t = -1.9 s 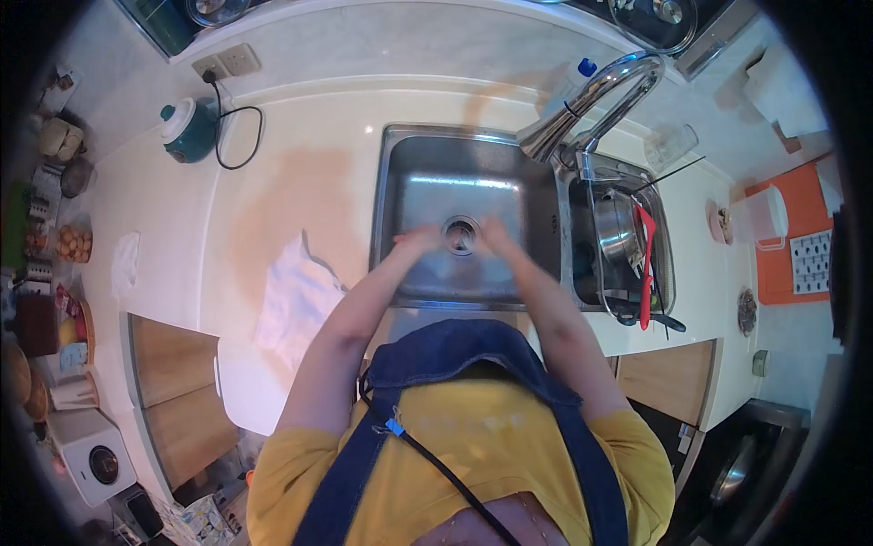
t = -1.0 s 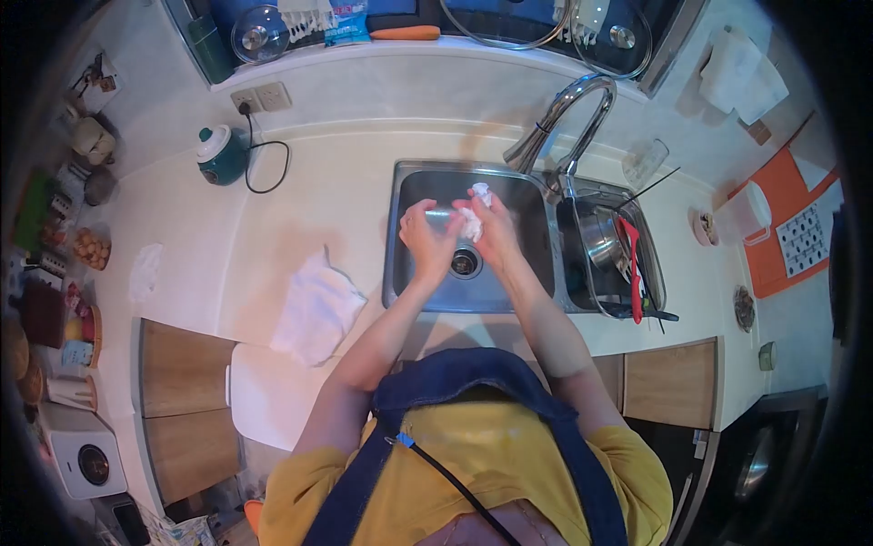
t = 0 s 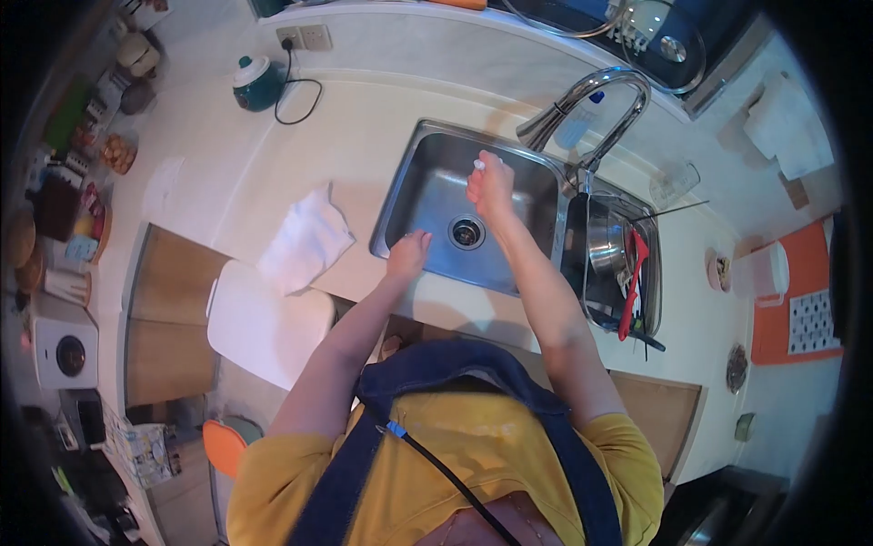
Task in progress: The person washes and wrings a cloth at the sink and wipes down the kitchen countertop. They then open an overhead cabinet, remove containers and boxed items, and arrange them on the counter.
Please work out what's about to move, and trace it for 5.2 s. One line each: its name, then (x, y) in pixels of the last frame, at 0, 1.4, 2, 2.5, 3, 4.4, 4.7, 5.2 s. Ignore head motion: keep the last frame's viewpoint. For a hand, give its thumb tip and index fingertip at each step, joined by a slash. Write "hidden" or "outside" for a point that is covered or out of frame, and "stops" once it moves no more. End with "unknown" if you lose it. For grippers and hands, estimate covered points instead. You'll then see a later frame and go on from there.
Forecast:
white cloth with faint colored print: (482, 168) (465, 164) hidden hidden (494, 234) (470, 151) (473, 163) (459, 162)
left hand: (430, 236)/(424, 239) (437, 137)/(443, 136) (468, 98)/(477, 125) (458, 89)/(468, 113) (461, 194)/(460, 176) (453, 145)/(454, 138) (456, 157)/(463, 152) (440, 141)/(442, 137)
right hand: (482, 150)/(483, 168) (468, 128)/(456, 152) (470, 113)/(458, 125) (466, 98)/(450, 111) (482, 206)/(482, 205) (474, 152)/(480, 137) (481, 155)/(479, 137) (482, 171)/(476, 150)

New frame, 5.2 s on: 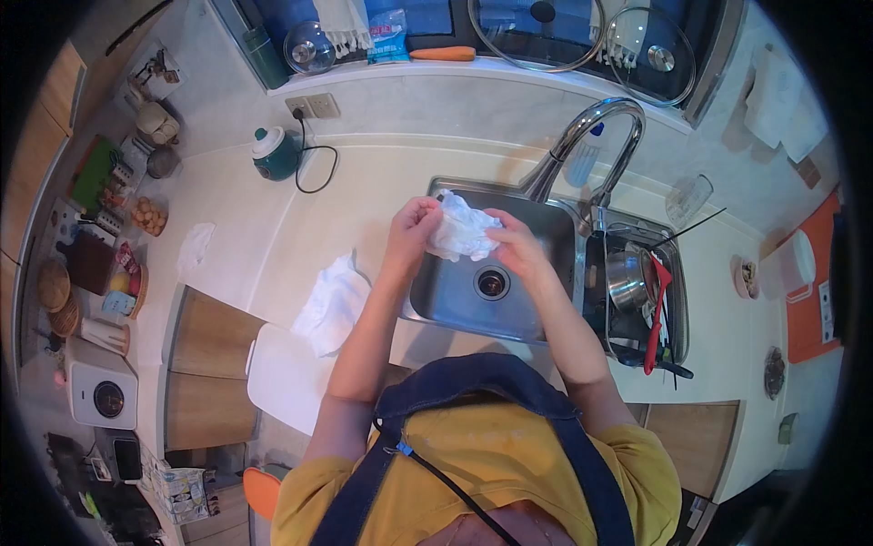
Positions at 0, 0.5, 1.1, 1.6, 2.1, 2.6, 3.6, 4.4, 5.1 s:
white cloth with faint colored print: (462, 229) (454, 229) (482, 265) (490, 285) (475, 242) (479, 275) (348, 374) (279, 410) (271, 398)
left hand: (440, 213)/(442, 208) (425, 202)/(427, 198) (435, 223)/(431, 215) (433, 281)/(428, 279) (434, 271)/(436, 279) (445, 246)/(477, 258) (317, 344)/(329, 349) (260, 389)/(272, 360) (260, 405)/(280, 389)
right hand: (486, 234)/(480, 212) (500, 238)/(495, 228) (458, 237)/(459, 222) (494, 262)/(499, 261) (486, 233)/(487, 236) (457, 264)/(455, 279) (297, 364)/(298, 369) (267, 410)/(262, 377) (271, 405)/(275, 377)

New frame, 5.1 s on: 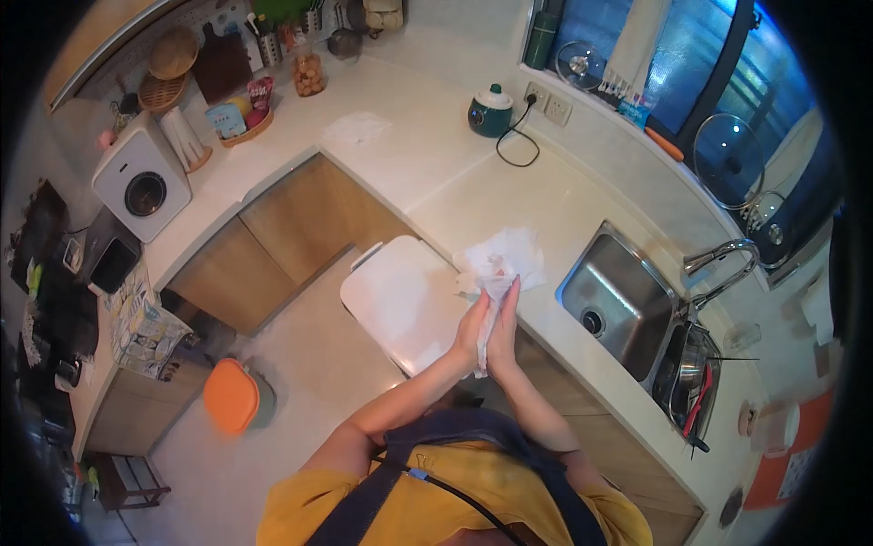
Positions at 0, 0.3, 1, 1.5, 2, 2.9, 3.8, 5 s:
white cloth with faint colored print: (491, 293) (473, 310) (461, 317) (330, 291) (276, 237) (364, 164) (346, 113) (370, 135)
white towel: (505, 255) (505, 255) (502, 263) (505, 248) (453, 208) (405, 166) stops
thin flat white wipe: (357, 130) (357, 130) (357, 130) (357, 130) (357, 130) (357, 130) (347, 124) (316, 125)
left hand: (483, 292)/(502, 291) (452, 285)/(481, 275) (423, 296)/(453, 286) (309, 266)/(339, 261) (263, 218)/(286, 213) (369, 155)/(376, 154) (341, 123)/(348, 115) (347, 8)/outside
right hand: (493, 298)/(508, 277) (501, 295)/(506, 278) (484, 265)/(492, 245) (482, 249)/(487, 238) (432, 208)/(448, 193) (369, 158)/(376, 156) (356, 97)/(353, 96) (368, 9)/(363, 5)

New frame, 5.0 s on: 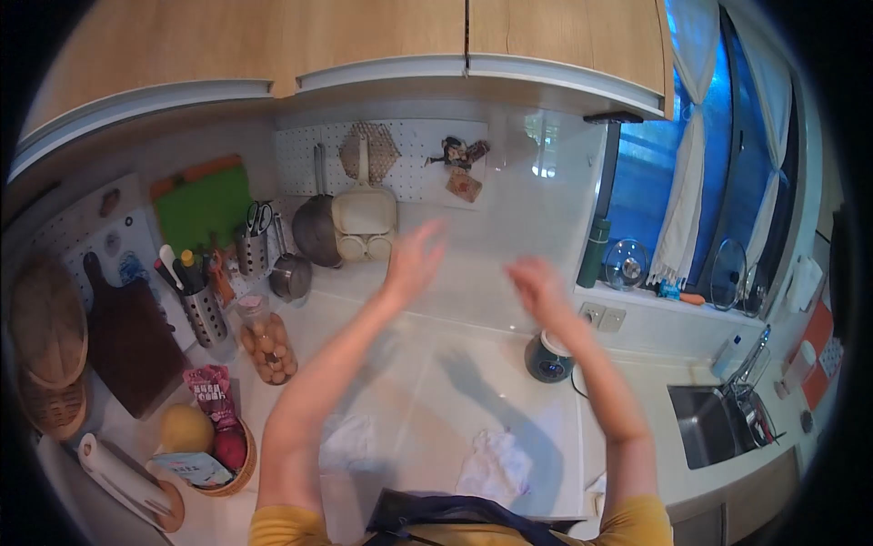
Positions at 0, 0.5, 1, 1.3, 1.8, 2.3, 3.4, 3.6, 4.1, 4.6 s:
wooden cabinet door: (379, 33) (378, 3) outside outside (249, 6) (239, 25) stops
wooden cabinet door: (567, 41) (567, 13) outside outside outside (717, 23) (728, 51) (728, 65) stops
white tin can with gold lid: hidden hidden (468, 18) (468, 18) (468, 18) (468, 18) (468, 18) (468, 18) (491, 25) (495, 16)
left hand: (435, 277)/(437, 256) (451, 102)/(451, 65) (403, 83)/(396, 48) (248, 73)/(231, 60) (205, 91)/(192, 75) (176, 107)/(174, 88) (317, 148)/(316, 113) (408, 112)/(399, 82) (487, 36)/(440, 23) (508, 41)/(450, 8)
right hand: (517, 296)/(504, 285) (479, 89)/(469, 73) (489, 60)/(477, 38) (597, 30)/(637, 17) unknown

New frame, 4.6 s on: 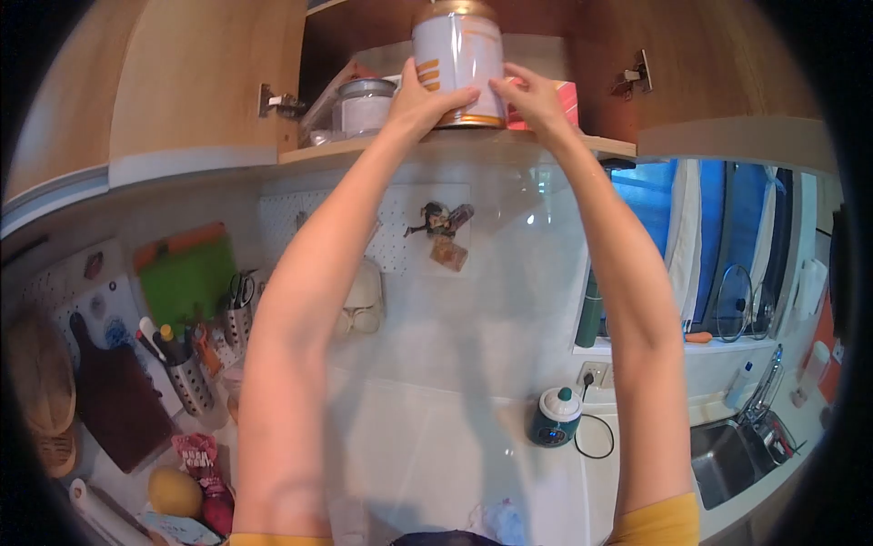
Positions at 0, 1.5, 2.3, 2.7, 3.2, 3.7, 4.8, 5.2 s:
white tin can with gold lid: (458, 66) (427, 496) (370, 453) (333, 405) (321, 387) stops
small glass jar with metal lid: (363, 108) hidden hidden hidden hidden hidden (354, 108) (281, 305)
left hand: (474, 94)/(412, 62) (422, 528)/(391, 483) (371, 476)/(343, 440) (338, 423)/(307, 398) (338, 464)/(322, 440) (337, 459)/(329, 439) (371, 129)/(325, 95) (295, 270)/(226, 204)
right hand: (490, 79)/(501, 71) (432, 528)/(451, 494) (382, 476)/(391, 444) (348, 419)/(350, 392) (315, 392)/(331, 368) (335, 395)/(348, 377) (375, 120)/(388, 102) (327, 244)/(325, 207)

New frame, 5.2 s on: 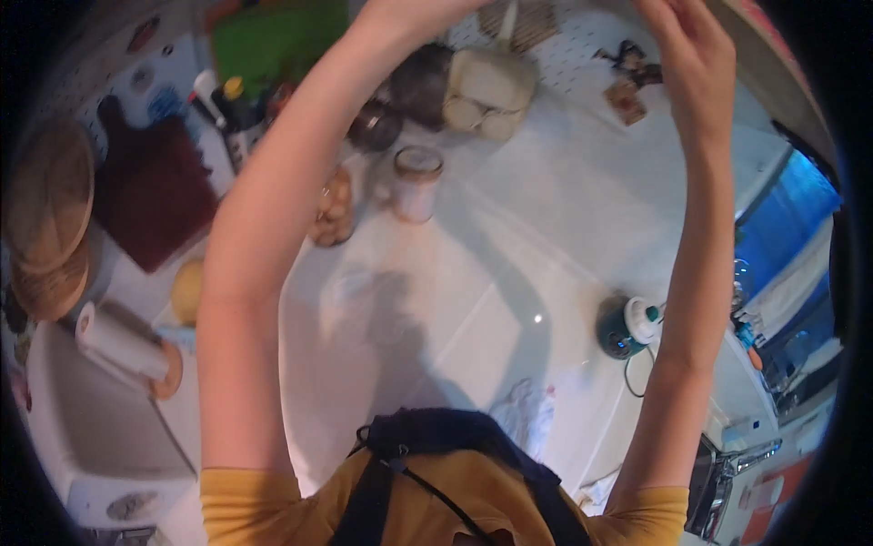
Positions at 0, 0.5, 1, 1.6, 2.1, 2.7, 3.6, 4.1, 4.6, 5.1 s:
small glass jar with metal lid: (451, 52) (316, 277) (290, 243) (279, 236) (279, 236) (279, 236) hidden hidden hidden hidden
white and red food box: hidden hidden hidden hidden hidden outside hidden hidden (594, 68) (341, 282)
long clear packet of brown sticks: hidden hidden hidden hidden hidden hidden hidden hidden (365, 17) (269, 288)
left hand: outside (341, 304)/(295, 273) (307, 264)/(273, 248) (380, 185)/(358, 157) unknown
right hand: outside (362, 309)/(359, 280) (395, 294)/(390, 275) (400, 213)/(395, 187) unknown

